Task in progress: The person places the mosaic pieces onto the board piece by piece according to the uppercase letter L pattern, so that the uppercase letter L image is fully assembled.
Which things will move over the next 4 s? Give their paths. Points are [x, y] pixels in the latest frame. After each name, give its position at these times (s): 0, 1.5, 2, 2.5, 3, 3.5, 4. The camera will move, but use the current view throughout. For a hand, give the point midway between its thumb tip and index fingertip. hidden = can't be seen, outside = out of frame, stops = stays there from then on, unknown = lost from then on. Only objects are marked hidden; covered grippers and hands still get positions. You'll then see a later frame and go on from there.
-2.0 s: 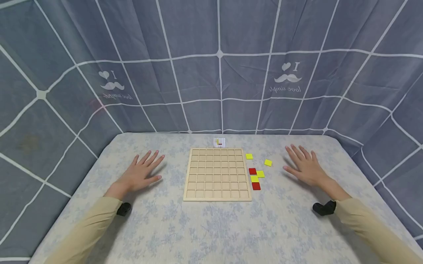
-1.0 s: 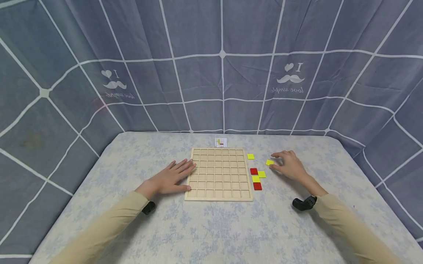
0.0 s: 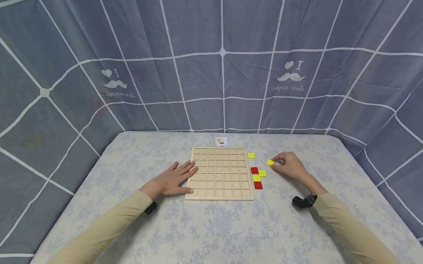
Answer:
yellow square mosaic tile: [270, 162] [234, 153] [220, 153] [213, 155] stops
right hand: [270, 164] [233, 155] [218, 154] [211, 156] [210, 157] [210, 156] [224, 149]

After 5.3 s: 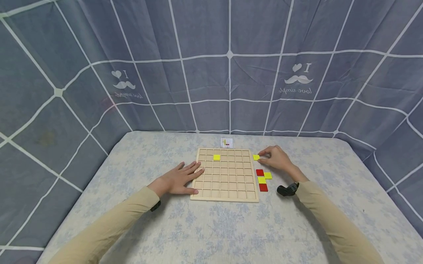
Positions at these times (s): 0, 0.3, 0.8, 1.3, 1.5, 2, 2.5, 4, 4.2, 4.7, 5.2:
yellow square mosaic tile: [256, 157] [256, 157] [256, 157] [245, 155] [237, 156] [221, 161] [218, 163] stops
right hand: [257, 158] [256, 159] [256, 158] [245, 157] [237, 158] [221, 162] [217, 164] [230, 158] [238, 158] [258, 162] [267, 175]

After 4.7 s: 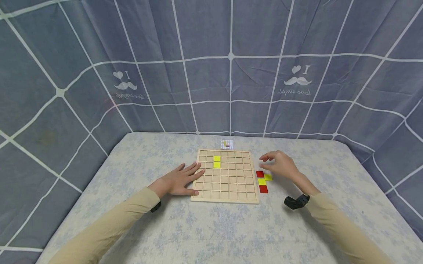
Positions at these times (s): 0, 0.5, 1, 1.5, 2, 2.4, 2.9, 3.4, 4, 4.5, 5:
yellow square mosaic tile: [268, 177] [268, 177] [268, 177] [269, 176] [261, 169] [246, 165] [225, 165] [218, 169] stops
right hand: [258, 163] [267, 176] [269, 179] [270, 178] [262, 171] [246, 167] [225, 167] [217, 171] stops

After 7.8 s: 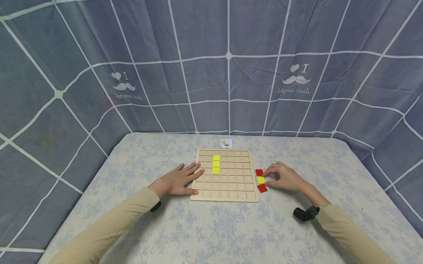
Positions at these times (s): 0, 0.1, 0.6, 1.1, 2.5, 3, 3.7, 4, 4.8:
yellow square mosaic tile: [261, 180] [261, 180] [261, 178] [252, 173] [216, 176] stops
right hand: [262, 181] [262, 182] [262, 180] [252, 176] [217, 178] [216, 179] [219, 177] [231, 172] [256, 172]

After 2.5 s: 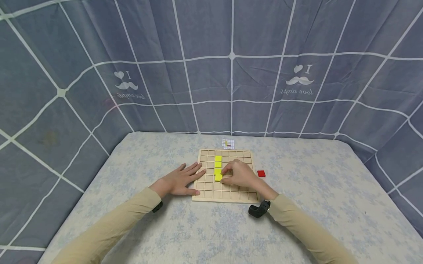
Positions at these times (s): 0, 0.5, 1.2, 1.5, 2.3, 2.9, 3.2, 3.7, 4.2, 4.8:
red square mosaic tile: [261, 174] [261, 174] [261, 174] [261, 174] [261, 174] [261, 174] [261, 174] [261, 174] [262, 170] [244, 172]
right hand: [219, 179] [218, 180] [221, 178] [233, 173] [258, 173] [262, 176] [263, 176] [263, 176] [263, 173] [245, 173]

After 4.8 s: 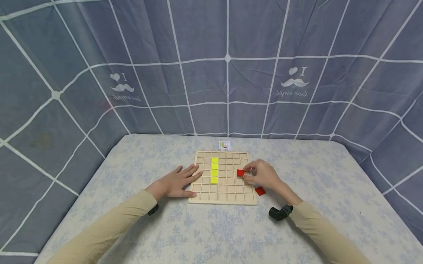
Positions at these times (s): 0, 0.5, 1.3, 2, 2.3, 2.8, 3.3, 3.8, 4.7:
red square mosaic tile: [241, 173] [227, 177] [223, 180] stops
right hand: [242, 175] [227, 179] [224, 181] [223, 181] [223, 181] [227, 178] [247, 177] [259, 189] [261, 191]

